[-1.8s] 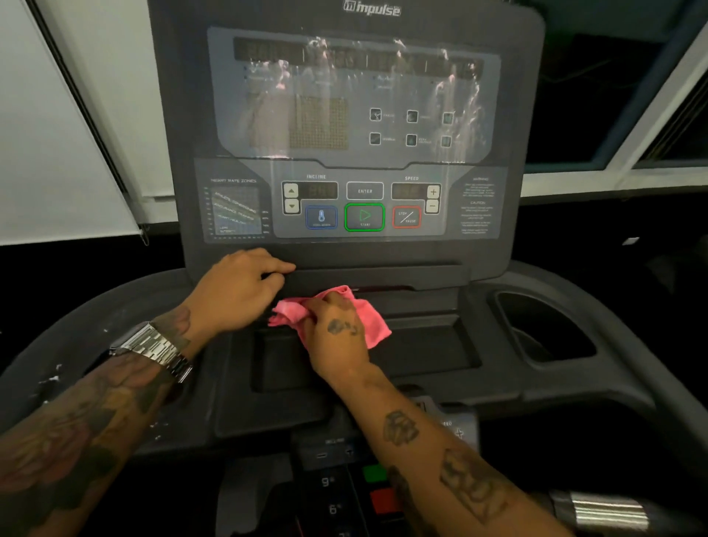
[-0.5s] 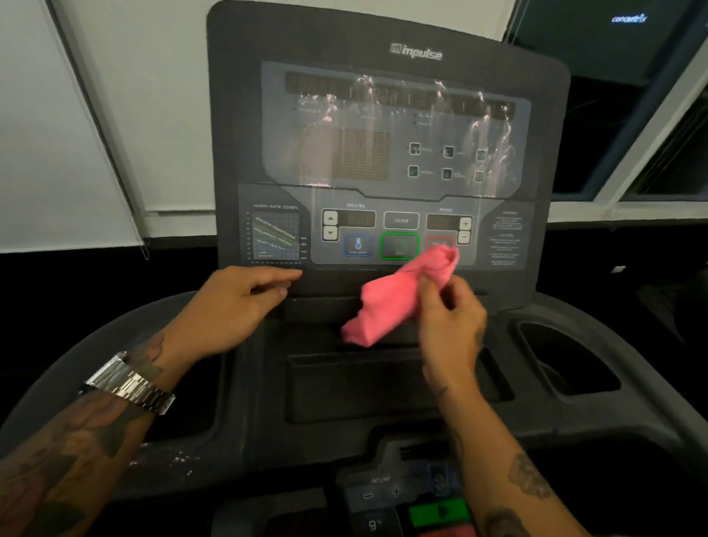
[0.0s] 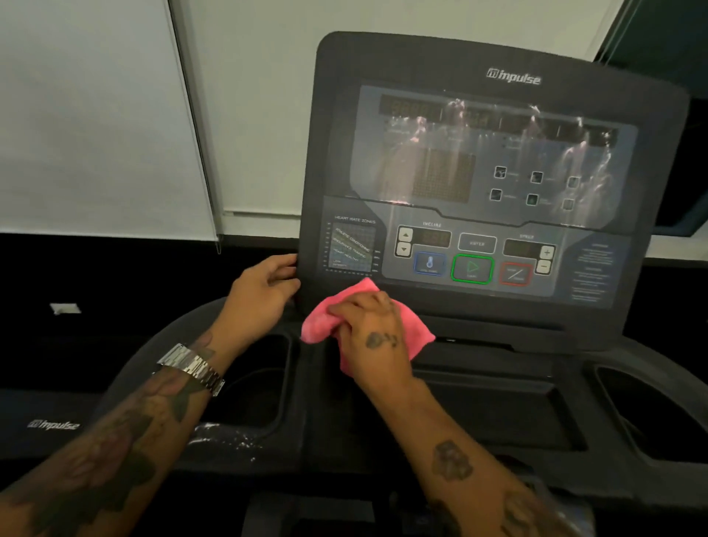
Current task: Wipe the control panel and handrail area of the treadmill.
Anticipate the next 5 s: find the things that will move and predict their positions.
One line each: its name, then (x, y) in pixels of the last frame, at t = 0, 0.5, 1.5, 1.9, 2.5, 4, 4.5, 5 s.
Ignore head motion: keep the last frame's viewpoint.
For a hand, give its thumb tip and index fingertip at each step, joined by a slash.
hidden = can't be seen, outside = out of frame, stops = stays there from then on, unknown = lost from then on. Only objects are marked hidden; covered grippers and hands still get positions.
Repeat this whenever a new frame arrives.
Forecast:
pink cleaning cloth: (360, 310) (427, 332) (340, 222) (339, 131) (397, 145) (450, 86) (584, 197) (397, 54)
left hand: (296, 286)/(301, 258) (293, 283)/(301, 262) (301, 237)/(315, 211) (310, 148)/(311, 140) (315, 97)/(345, 122) (317, 117)/(327, 138) (316, 118)/(329, 149) (310, 120)/(326, 142)
right hand: (342, 330)/(327, 324) (440, 339)/(418, 314) (328, 246)/(316, 203) (330, 151)/(321, 99) (399, 176)/(392, 125) (425, 111)/(450, 68) (569, 207)/(594, 168) (386, 82)/(396, 33)

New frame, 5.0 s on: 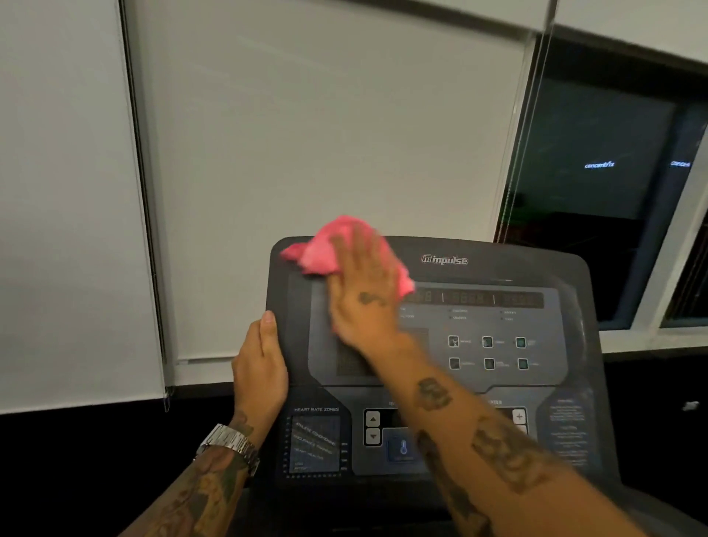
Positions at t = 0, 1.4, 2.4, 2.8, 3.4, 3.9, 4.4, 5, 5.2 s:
pink cleaning cloth: (343, 252) (561, 446) (583, 392) (569, 289) (475, 510) (577, 532) outside outside outside
left hand: (265, 315)/(282, 327) (488, 325)/(466, 276) (480, 327)/(464, 277) (479, 326)/(465, 277) (479, 326)/(467, 279) (477, 336)/(463, 287) (396, 510)/(388, 480) outside outside
right hand: (335, 275)/(339, 237) (570, 476)/(554, 423) (593, 402)/(595, 357) (571, 303)/(579, 263) (489, 532)/(460, 496) (568, 517)/(557, 514) (407, 517)/(389, 497) outside outside

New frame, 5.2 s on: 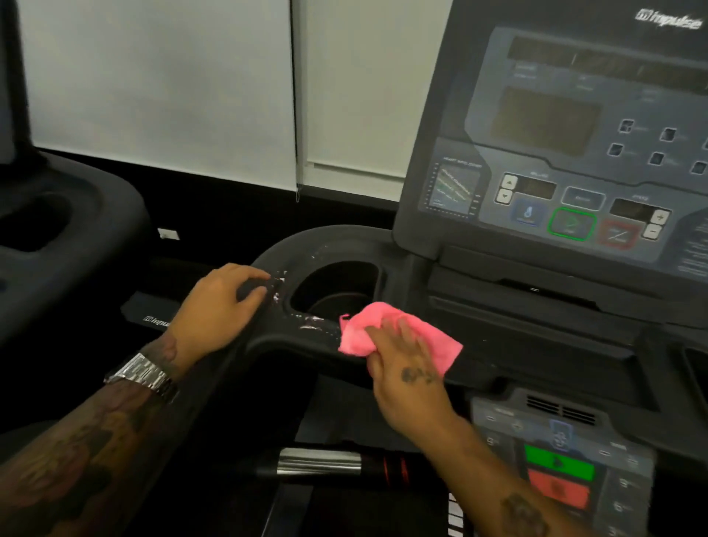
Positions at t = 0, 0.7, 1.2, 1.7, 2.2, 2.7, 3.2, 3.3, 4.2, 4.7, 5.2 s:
pink cleaning cloth: (396, 332) (320, 336) (287, 310) (313, 345) (283, 279) (338, 241) (274, 312) (266, 288) (246, 270) (356, 235) (282, 253)
left hand: (263, 291)/(268, 275) (228, 307)/(225, 292) (230, 307)/(224, 291) (230, 308)/(224, 291) (229, 307)/(224, 289) (230, 302)/(227, 284) (230, 306)/(228, 289) (232, 306)/(229, 289) (225, 306)/(230, 305) (225, 303)/(225, 290) (227, 303)/(226, 291)
right hand: (380, 363)/(371, 342) (340, 356)/(303, 336) (282, 340)/(265, 298) (325, 380)/(294, 351) (279, 290)/(279, 258) (324, 255)/(332, 235) (271, 282)/(264, 265) (272, 289)/(263, 278) (230, 286)/(238, 265) (337, 241)/(350, 218) (262, 259)/(263, 234)

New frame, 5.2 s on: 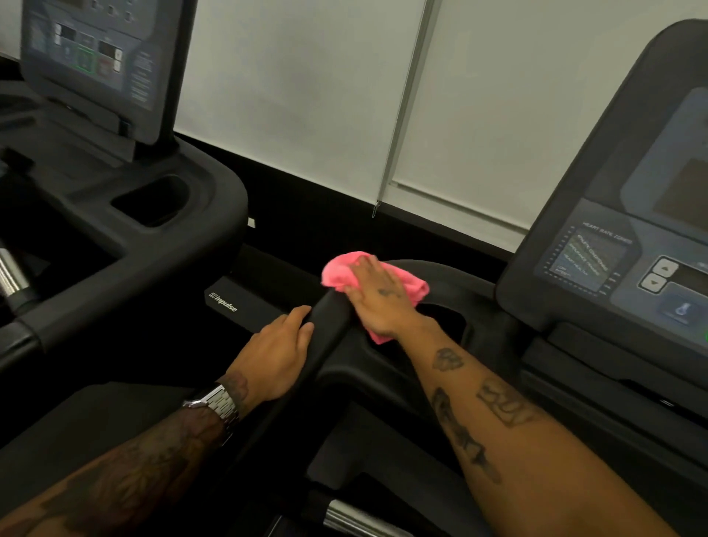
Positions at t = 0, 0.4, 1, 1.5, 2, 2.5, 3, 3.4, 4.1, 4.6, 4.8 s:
pink cleaning cloth: (371, 282) (364, 365) (320, 435) (347, 328) (389, 383) (476, 353) (472, 372) (473, 381) (543, 426) outside (535, 447)
left hand: (311, 324)/(309, 308) (312, 328)/(303, 322) (314, 329)/(303, 315) (314, 333)/(304, 319) (316, 329)/(307, 310) (429, 374)/(422, 375) (427, 377)/(413, 385) (424, 379)/(414, 383) (496, 407)/(502, 398) (503, 405)/(512, 397) (510, 410)/(511, 395)
right hand: (351, 284)/(355, 258) (350, 390)/(345, 354) (320, 418)/(313, 403) (347, 340)/(342, 311) (411, 348)/(400, 338) (471, 365)/(459, 351) (482, 389)/(464, 364) (472, 403)/(454, 382) (535, 460)/(520, 412) outside (570, 469)/(542, 457)

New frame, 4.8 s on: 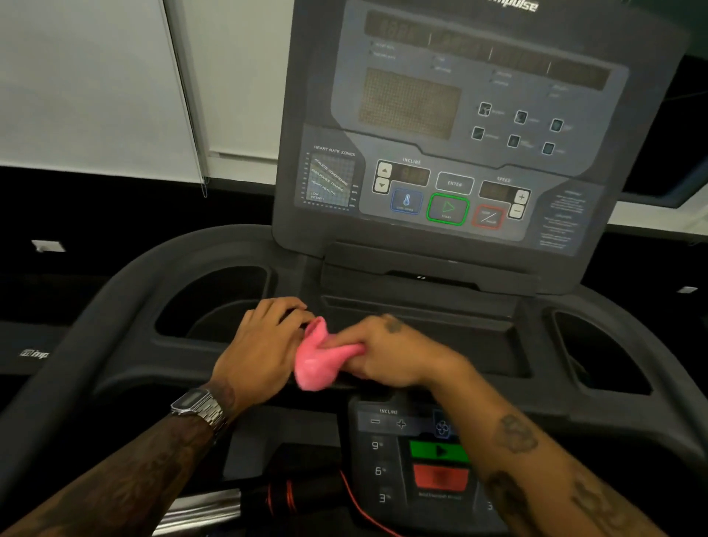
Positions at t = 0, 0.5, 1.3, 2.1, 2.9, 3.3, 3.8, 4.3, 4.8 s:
pink cleaning cloth: (323, 357) (465, 358) (392, 348) (369, 312) (503, 329) (407, 235) (507, 264) (335, 238) (476, 262)
left hand: (305, 335)/(311, 321) (301, 329)/(310, 309) (302, 331)/(310, 309) (301, 330)/(310, 309) (302, 330)/(309, 308) (301, 328)/(309, 307) (300, 329)/(308, 306) (301, 330)/(312, 308) (315, 327)/(320, 308)
right hand: (351, 361)/(331, 361) (475, 374)/(463, 370) (417, 363)/(378, 347) (379, 317)/(357, 308) (521, 327)/(504, 312) (419, 261)/(403, 238) (507, 277)/(502, 271) (335, 257)/(331, 238) (493, 276)/(467, 257)

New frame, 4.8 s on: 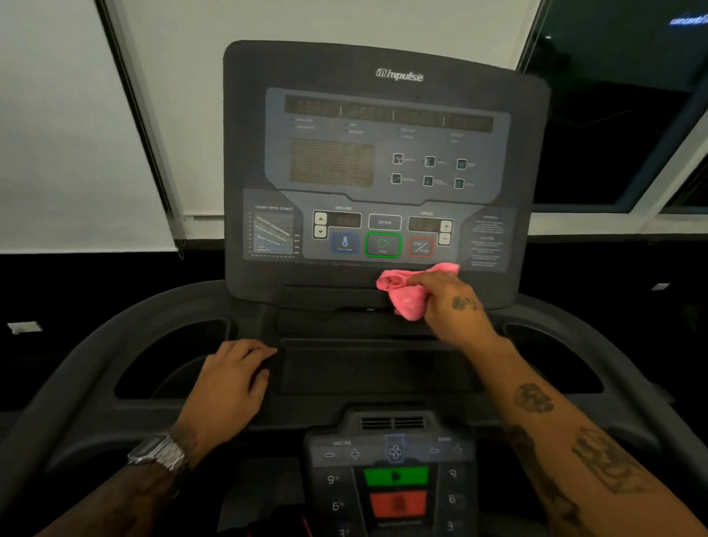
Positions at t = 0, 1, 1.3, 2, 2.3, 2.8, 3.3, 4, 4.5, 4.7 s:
pink cleaning cloth: (412, 289) (524, 425) (494, 354) (505, 392) (474, 338) (485, 324) (494, 343) (649, 411) (544, 321) (504, 320)
left hand: (268, 371)/(275, 352) (444, 339)/(461, 292) (443, 341)/(464, 288) (439, 342)/(463, 288) (450, 342)/(463, 288) (438, 338)/(463, 286) (443, 339)/(463, 287) (528, 395)/(514, 368) (524, 393)/(511, 364) (523, 391)/(511, 360)
right hand: (428, 299)/(404, 285) (549, 440)/(512, 429) (503, 362)/(483, 347) (518, 385)/(493, 387) (485, 356)/(464, 333) (486, 329)/(477, 329) (502, 366)/(489, 352) (659, 400)/(656, 406) (545, 326)/(528, 320) (508, 321)/(494, 321)

